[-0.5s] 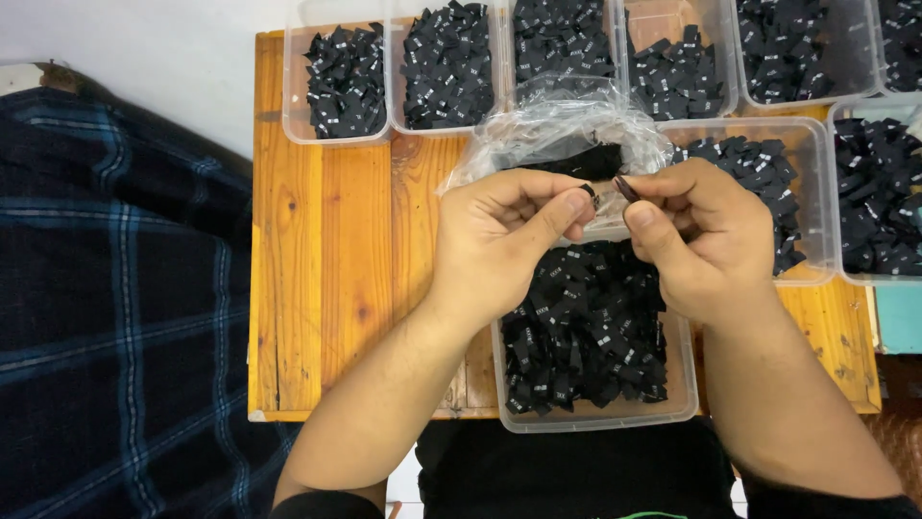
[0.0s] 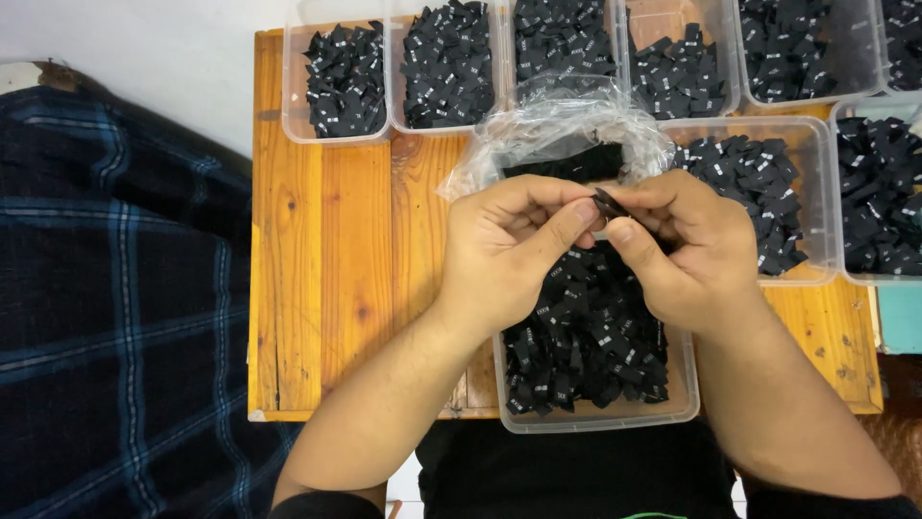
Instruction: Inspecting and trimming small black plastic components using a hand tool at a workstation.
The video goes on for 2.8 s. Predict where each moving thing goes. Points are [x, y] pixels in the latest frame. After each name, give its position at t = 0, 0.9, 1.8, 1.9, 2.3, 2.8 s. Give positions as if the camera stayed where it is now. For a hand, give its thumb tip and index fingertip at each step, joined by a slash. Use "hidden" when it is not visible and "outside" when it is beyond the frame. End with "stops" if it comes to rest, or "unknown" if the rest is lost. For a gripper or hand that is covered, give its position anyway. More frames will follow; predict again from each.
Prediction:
black thread snips: [634, 222] [638, 214] [635, 222] [635, 223] [654, 215] [651, 219]
small black tag piece: [598, 203] [598, 204] [596, 202] [597, 203] [580, 189] [555, 191]
left hand: [589, 211]/[594, 204] [593, 214]/[594, 207] [589, 213]/[593, 206] [589, 212]/[594, 209] [579, 197]/[584, 181] [575, 195]/[580, 182]
right hand: [614, 227]/[616, 200] [626, 222]/[623, 203] [612, 229]/[614, 197] [616, 225]/[616, 202] [630, 211]/[632, 175] [622, 214]/[618, 160]

